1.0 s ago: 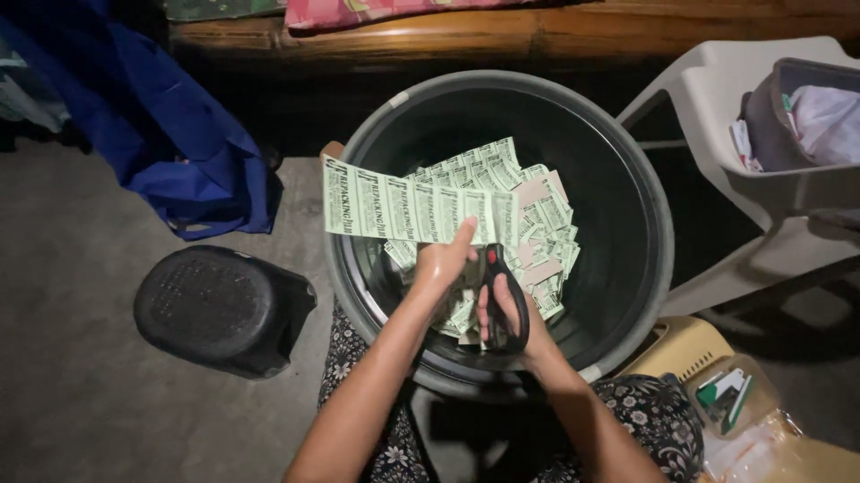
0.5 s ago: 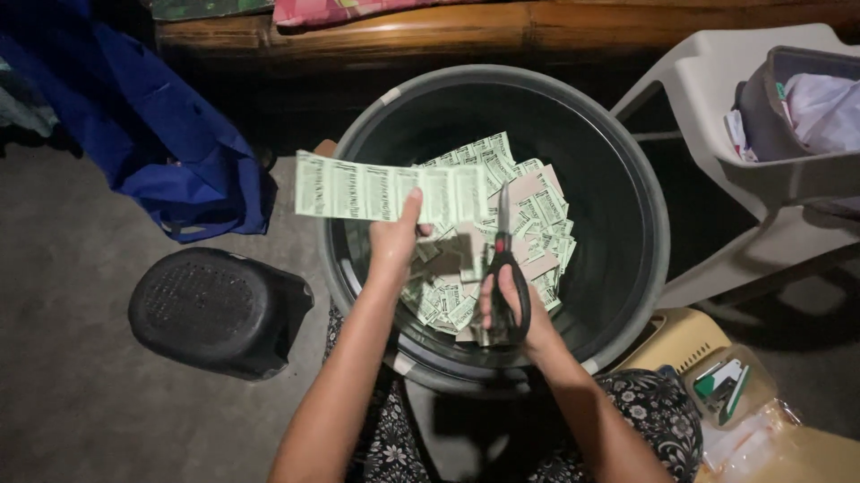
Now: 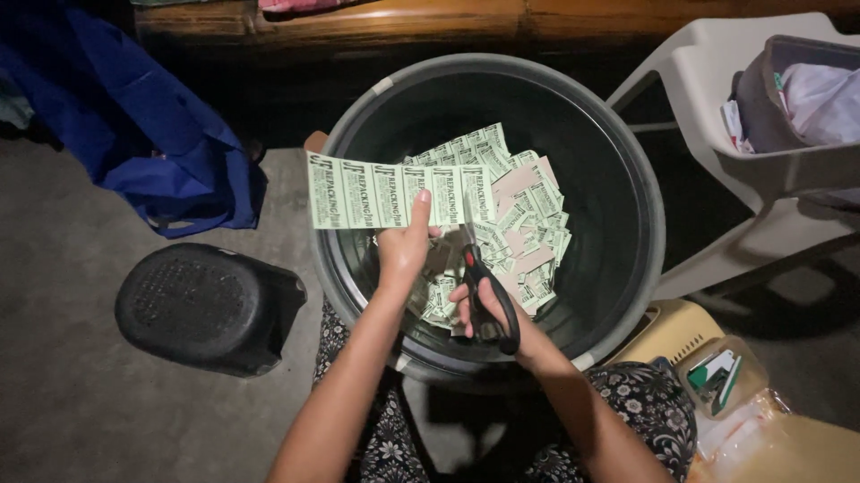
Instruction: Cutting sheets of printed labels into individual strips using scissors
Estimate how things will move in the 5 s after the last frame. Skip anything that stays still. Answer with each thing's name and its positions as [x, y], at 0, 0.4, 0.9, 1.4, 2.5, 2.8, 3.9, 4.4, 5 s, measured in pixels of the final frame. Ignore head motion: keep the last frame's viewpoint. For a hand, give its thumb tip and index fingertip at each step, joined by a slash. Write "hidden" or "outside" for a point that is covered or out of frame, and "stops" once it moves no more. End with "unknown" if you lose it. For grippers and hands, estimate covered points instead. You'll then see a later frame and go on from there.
black scissors with red accent: [481, 278] [482, 279] [499, 273] [499, 273] [480, 277] [478, 278] [477, 279] [476, 279] [489, 280]
green printed label strip: [399, 195] [409, 199] [414, 201] [420, 201] [417, 196] [421, 197] [396, 180] [430, 198] [440, 216]
left hand: [428, 206]/[437, 235] [443, 197]/[442, 219] [446, 228]/[442, 235] [437, 225]/[431, 232] [442, 212]/[444, 231] [448, 210]/[456, 238] [406, 191]/[408, 210] [437, 220]/[422, 222] [458, 234]/[450, 240]
right hand: [482, 279]/[452, 296] [479, 275]/[458, 305] [492, 258]/[474, 291] [493, 257]/[474, 288] [481, 276]/[451, 296] [477, 277]/[460, 309] [482, 278]/[449, 299] [475, 279]/[458, 310] [486, 264]/[463, 296]

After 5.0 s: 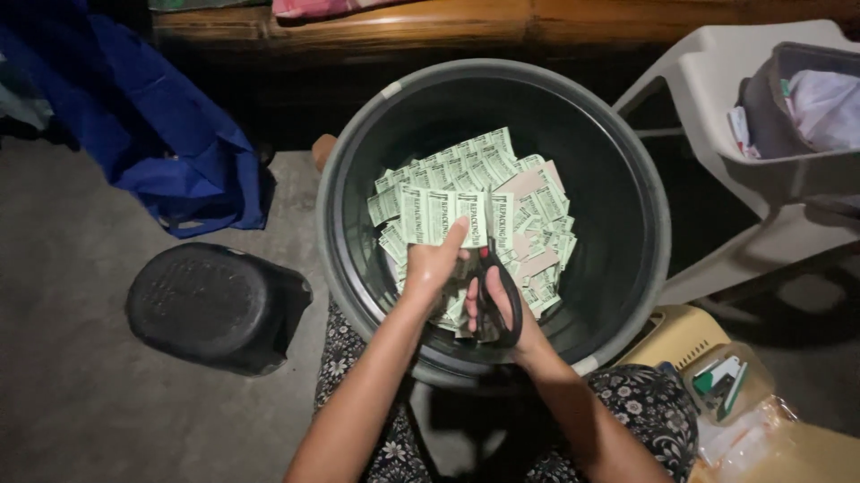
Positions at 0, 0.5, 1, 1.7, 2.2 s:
black scissors with red accent: [492, 280] [490, 275] [481, 280] [498, 279] [471, 287]
green printed label strip: [445, 217] [424, 180] [449, 198] [462, 219] [437, 181]
left hand: [462, 235]/[454, 241] [412, 180]/[416, 194] [436, 199]/[438, 211] [461, 223]/[460, 235] [434, 195]/[434, 204]
right hand: [489, 265]/[466, 296] [492, 273]/[460, 293] [478, 279]/[461, 308] [490, 263]/[470, 295] [471, 289]/[447, 306]

